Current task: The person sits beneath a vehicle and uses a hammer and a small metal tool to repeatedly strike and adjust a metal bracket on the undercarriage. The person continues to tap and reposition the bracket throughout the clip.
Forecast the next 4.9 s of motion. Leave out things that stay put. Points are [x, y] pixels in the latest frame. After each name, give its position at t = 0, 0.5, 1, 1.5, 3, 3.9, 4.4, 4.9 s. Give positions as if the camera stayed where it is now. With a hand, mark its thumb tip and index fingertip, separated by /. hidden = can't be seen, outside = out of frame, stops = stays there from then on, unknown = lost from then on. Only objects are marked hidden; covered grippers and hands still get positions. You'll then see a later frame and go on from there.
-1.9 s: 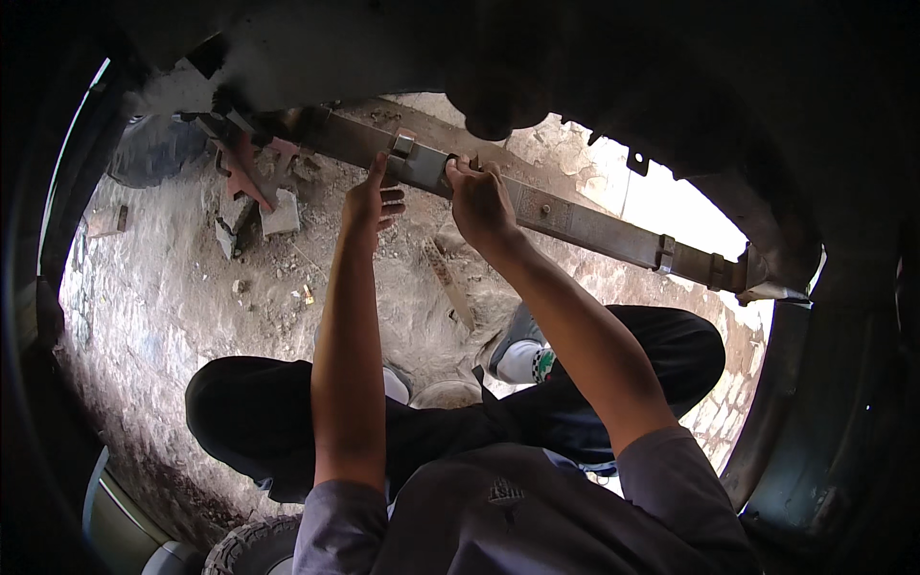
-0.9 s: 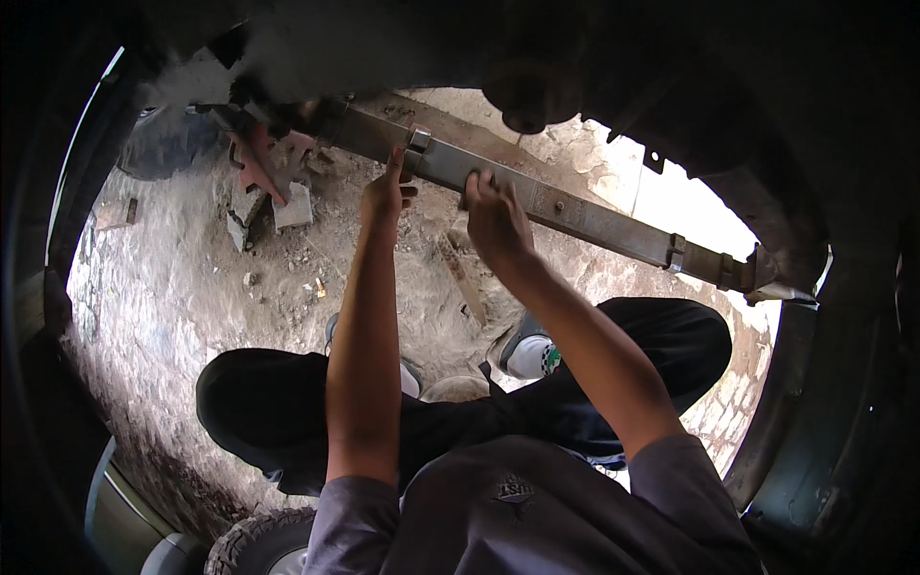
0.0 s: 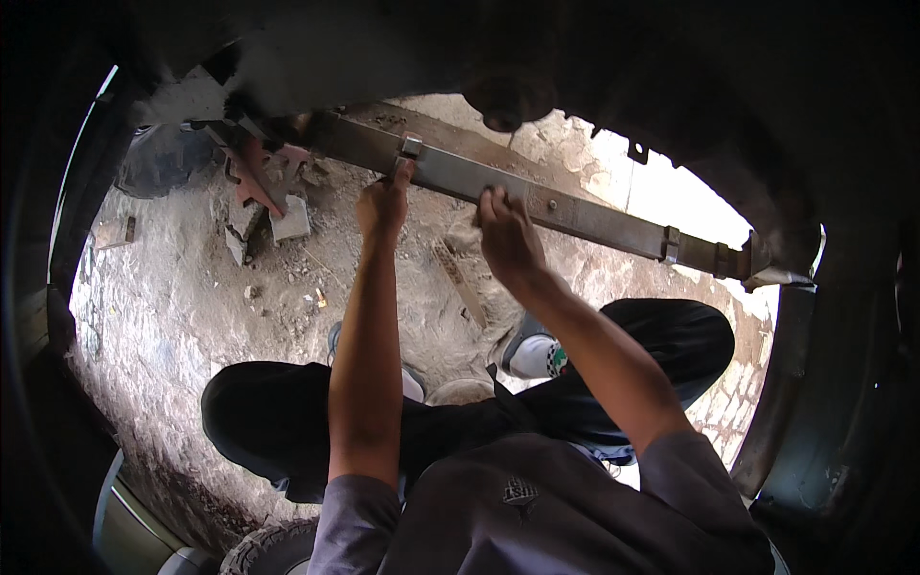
small dark piece of sandpaper: [482, 210] [498, 171] [501, 176] [497, 218] [473, 275] [562, 248] [559, 211] [533, 199]
left hand: [410, 161]/[398, 191] [408, 166]/[391, 196] [413, 163]/[397, 192] [414, 162]/[394, 190] [460, 254]/[458, 245] [447, 211]/[451, 222] [400, 154]/[398, 161] [405, 163]/[404, 165]
right hand: [494, 209]/[490, 182] [496, 211]/[502, 185] [496, 208]/[503, 185] [505, 216]/[509, 188] [476, 260]/[496, 243] [545, 239]/[549, 241] [542, 207]/[551, 203] [521, 204]/[529, 196]

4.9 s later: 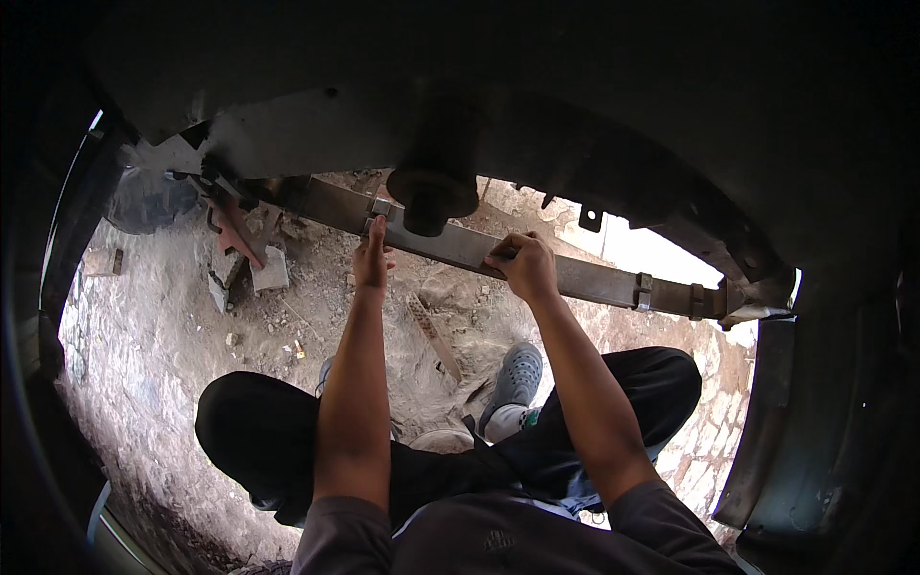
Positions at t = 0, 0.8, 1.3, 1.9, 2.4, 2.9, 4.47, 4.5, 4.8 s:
small dark piece of sandpaper: [502, 253] [507, 279] [456, 297] [462, 289] [475, 288] [466, 296] [512, 261] [505, 260] [499, 259]
left hand: [375, 220]/[376, 220] [435, 260]/[426, 265] [436, 282]/[441, 273] [445, 277]/[448, 269] [461, 278]/[462, 270] [447, 281]/[450, 271] [365, 228]/[320, 235] [359, 227]/[311, 238] [364, 221]/[365, 235]
right hand: [490, 258]/[497, 250] [506, 260]/[503, 251] [466, 293]/[453, 278] [470, 282]/[472, 272] [478, 282]/[481, 274] [472, 293]/[472, 287] [503, 258]/[506, 249] [499, 258]/[501, 249] [498, 253]/[496, 248]

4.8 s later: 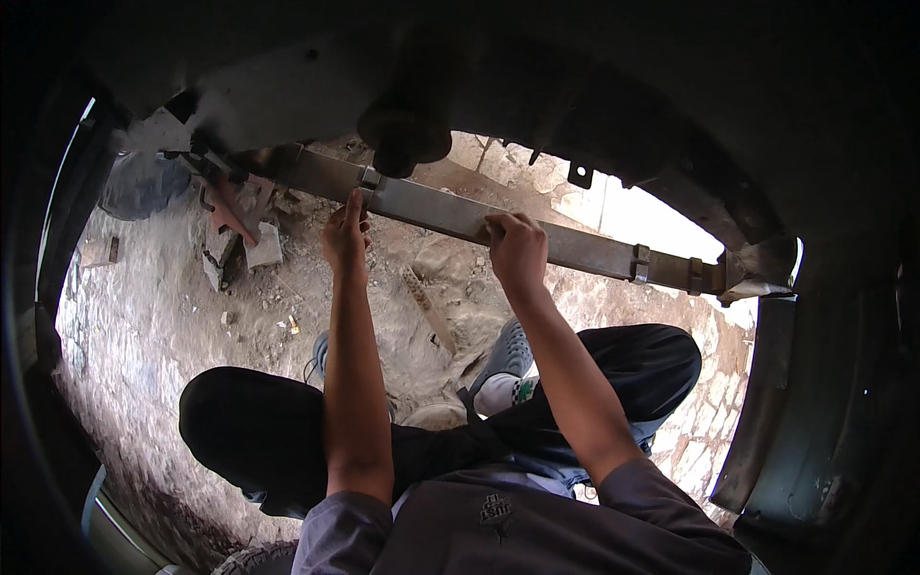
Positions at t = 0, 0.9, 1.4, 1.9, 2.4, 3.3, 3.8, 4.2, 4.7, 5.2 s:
small dark piece of sandpaper: [492, 229] [496, 207] [488, 224] [481, 228] [478, 219] [482, 210] [487, 208] [487, 202] [484, 213] [488, 225]
left hand: [356, 193]/[357, 208] [362, 189]/[364, 203] [353, 183]/[356, 191] [347, 184]/[349, 189] [342, 185]/[342, 183] [341, 180]/[334, 178] [342, 179]/[337, 185] [345, 182]/[346, 193] stops
right hand: [491, 223]/[489, 217] [490, 213]/[491, 205] [484, 223]/[484, 215] [482, 229]/[479, 225] [479, 219]/[479, 217] [479, 218]/[481, 212] [483, 212]/[484, 203] [482, 205]/[483, 200] [484, 209]/[482, 204] [486, 225]/[483, 219]

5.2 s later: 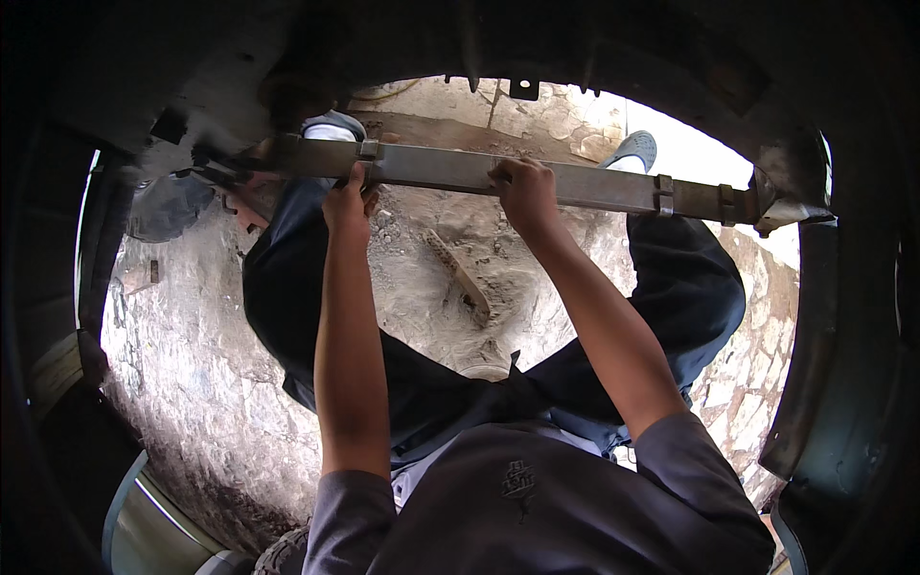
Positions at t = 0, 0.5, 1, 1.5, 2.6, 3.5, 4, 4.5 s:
left hand: [359, 162]/[360, 170] [352, 165]/[355, 171] [358, 161]/[360, 176] [360, 165]/[359, 179] [378, 149]/[385, 141] [381, 138]/[385, 141] stops

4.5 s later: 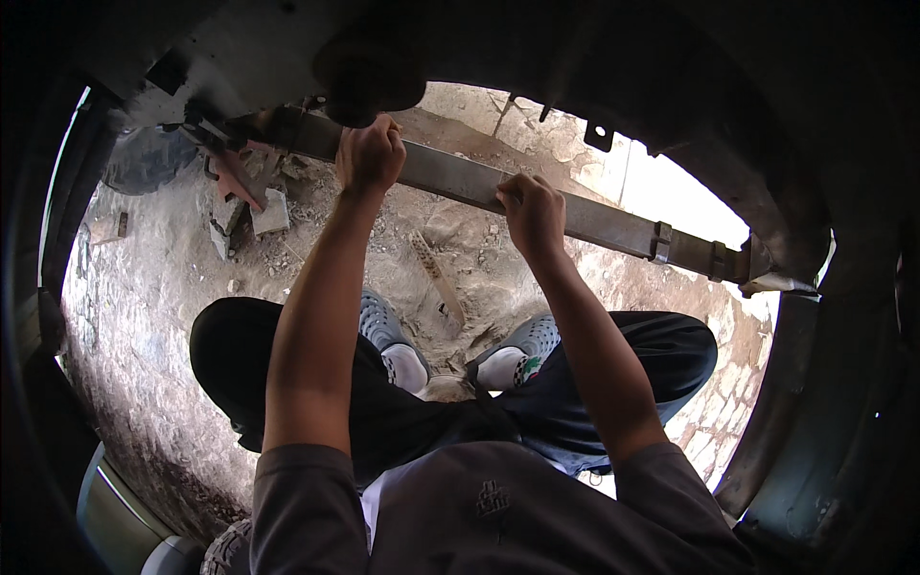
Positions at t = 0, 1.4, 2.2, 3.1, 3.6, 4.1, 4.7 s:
small dark piece of sandpaper: [507, 197] [514, 168] [510, 173] [510, 169] [497, 194] [503, 197] [505, 192]
right hand: [505, 188]/[507, 184] [505, 171]/[508, 166] [505, 171]/[508, 170] [501, 169]/[506, 168] [493, 189]/[498, 186] stops

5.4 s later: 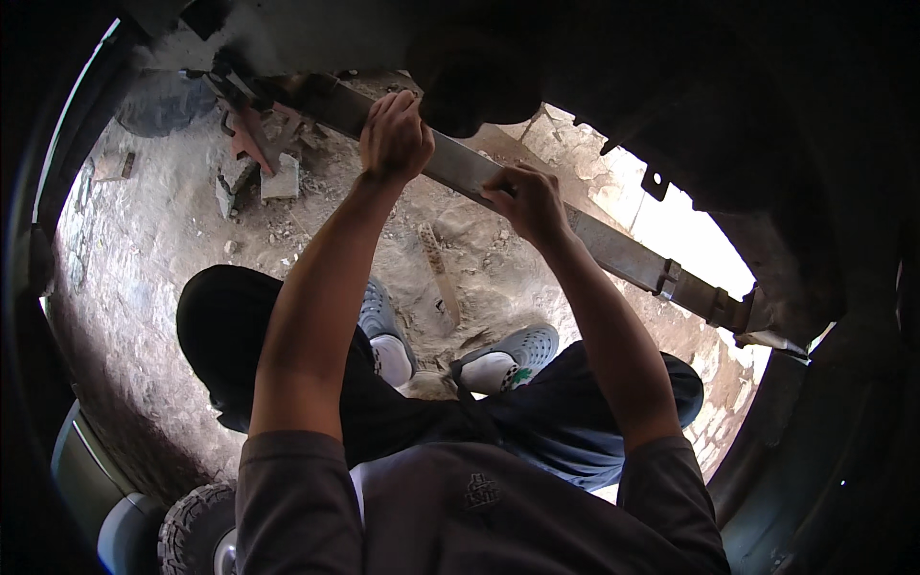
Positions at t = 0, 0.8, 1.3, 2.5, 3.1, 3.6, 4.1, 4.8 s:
small dark piece of sandpaper: [499, 190] [523, 206] [536, 203] [516, 198] [491, 183] [466, 160] [514, 179] [502, 170]
right hand: [490, 197]/[495, 189] [505, 205]/[510, 200] [515, 208]/[522, 201] [496, 202]/[502, 194] [480, 186]/[485, 181] [461, 163]/[463, 154] [499, 184]/[501, 176] [487, 174]/[493, 167]

